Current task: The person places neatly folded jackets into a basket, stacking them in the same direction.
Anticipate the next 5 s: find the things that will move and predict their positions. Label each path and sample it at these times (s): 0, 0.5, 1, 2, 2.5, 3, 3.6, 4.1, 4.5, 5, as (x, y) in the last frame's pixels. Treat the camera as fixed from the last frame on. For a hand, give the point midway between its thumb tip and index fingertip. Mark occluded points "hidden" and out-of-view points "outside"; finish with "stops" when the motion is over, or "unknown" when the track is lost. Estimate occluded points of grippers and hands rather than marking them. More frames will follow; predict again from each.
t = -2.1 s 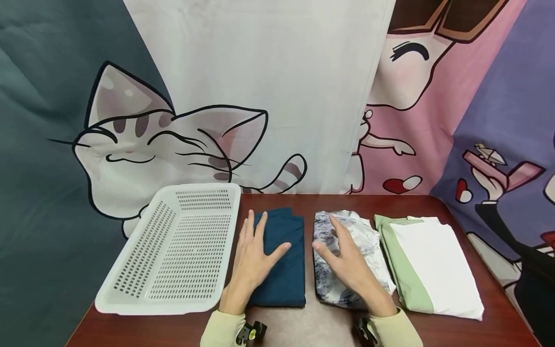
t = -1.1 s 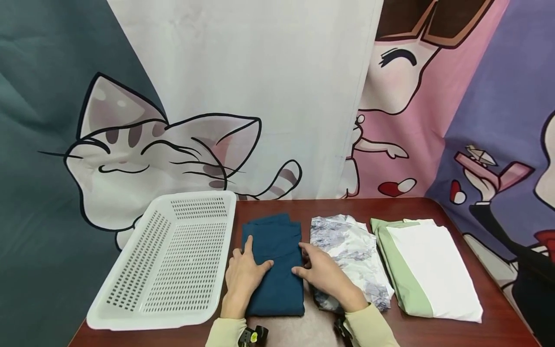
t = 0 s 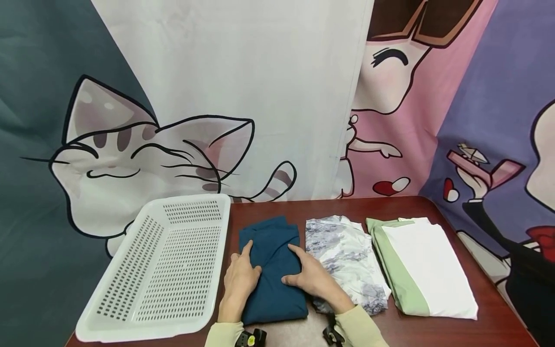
folded dark teal jacket: (272, 267) (274, 266) (276, 265) (281, 255) (281, 253) (280, 251) (279, 251) (273, 252) (261, 248) (252, 246)
left hand: (253, 255) (257, 253) (258, 252) (259, 241) (257, 239) (254, 237) (249, 234) (245, 238) (231, 232) (219, 230)
right hand: (284, 263) (288, 258) (289, 255) (296, 245) (297, 242) (297, 241) (297, 239) (292, 236) (283, 234) (274, 235)

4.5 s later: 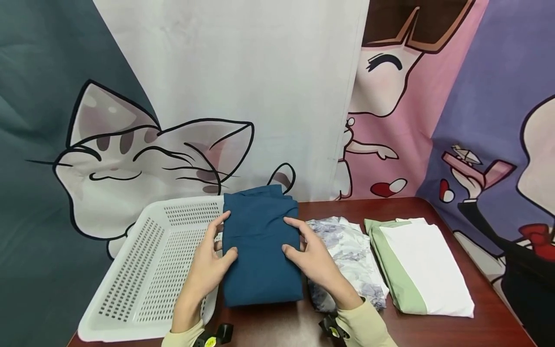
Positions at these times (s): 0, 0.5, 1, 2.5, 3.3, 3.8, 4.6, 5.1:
folded dark teal jacket: (261, 247) (252, 245) (241, 244) (196, 244) (179, 253) (176, 257) (177, 260) (178, 264)
left hand: (232, 232) (220, 230) (208, 230) (165, 233) (142, 243) (138, 250) (144, 252) (146, 251)
right hand: (282, 234) (273, 235) (265, 234) (219, 232) (202, 244) (196, 249) stops

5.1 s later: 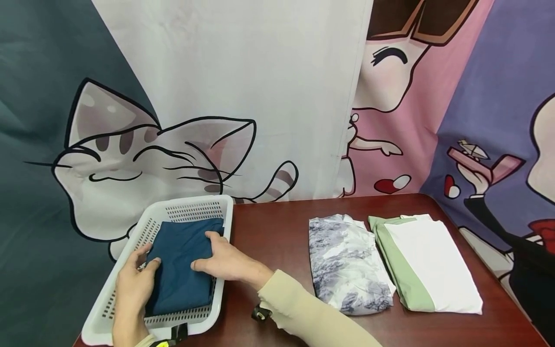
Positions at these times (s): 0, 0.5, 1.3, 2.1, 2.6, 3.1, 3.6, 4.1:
left hand: (149, 253) (153, 249) (204, 229) (282, 224) (298, 224) (305, 236) (308, 245) (307, 248)
right hand: (197, 249) (191, 256) (278, 228) (344, 218) (358, 224) (365, 239) (363, 247) (356, 247)

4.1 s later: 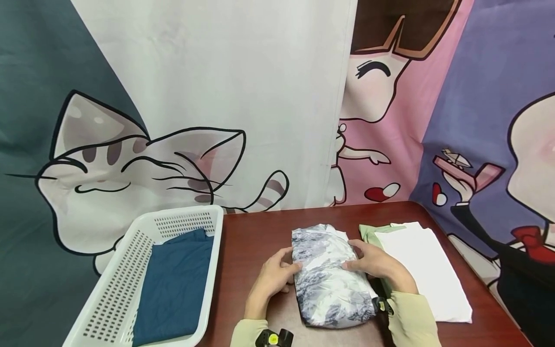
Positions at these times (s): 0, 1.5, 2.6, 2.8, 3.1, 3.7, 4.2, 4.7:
folded gray and white marbled jacket: (330, 275) (321, 276) (313, 273) (312, 270) (310, 265) (309, 257) (305, 253) (293, 253)
left hand: (298, 257) (291, 261) (288, 265) (286, 260) (286, 255) (282, 244) (277, 241) (265, 238)
right hand: (346, 255) (333, 250) (326, 252) (326, 251) (326, 246) (328, 239) (325, 235) (315, 234)

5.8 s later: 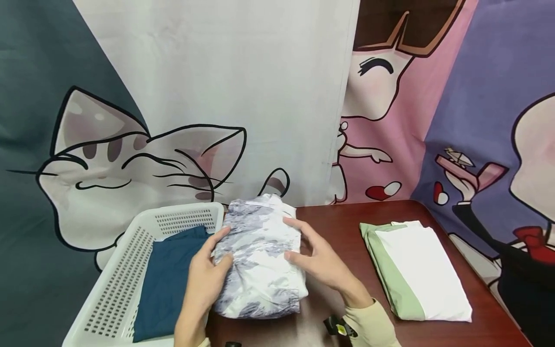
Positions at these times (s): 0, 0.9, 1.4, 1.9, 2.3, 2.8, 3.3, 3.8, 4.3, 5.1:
folded gray and white marbled jacket: (260, 257) (188, 270) (170, 272) (163, 277) (160, 281) (162, 284) stops
left hand: (228, 241) (148, 259) (129, 259) (128, 264) (126, 271) (139, 276) (164, 267) (229, 249) (286, 246) (333, 241)
right hand: (282, 238) (210, 247) (191, 253) (183, 259) (177, 265) (181, 269) (224, 258) (283, 239) (334, 229) (396, 230)

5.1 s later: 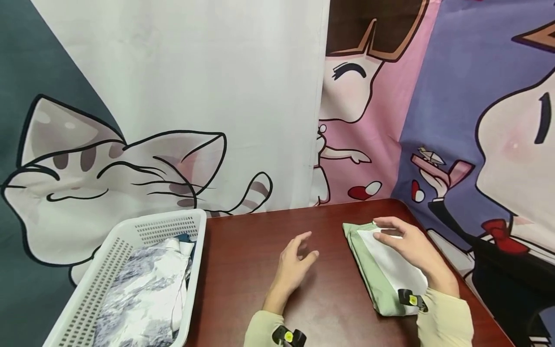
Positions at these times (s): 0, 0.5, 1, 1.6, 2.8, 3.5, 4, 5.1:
folded white and green jacket: (396, 267) (396, 267) (392, 266) (358, 263) (340, 262) (334, 260) (333, 258) (320, 245)
left hand: (315, 242) (342, 256) (345, 265) (338, 259) (320, 256) (313, 254) (313, 253) (297, 237)
right hand: (375, 228) (404, 235) (407, 243) (368, 240) (353, 244) (349, 246) (348, 244) (343, 230)

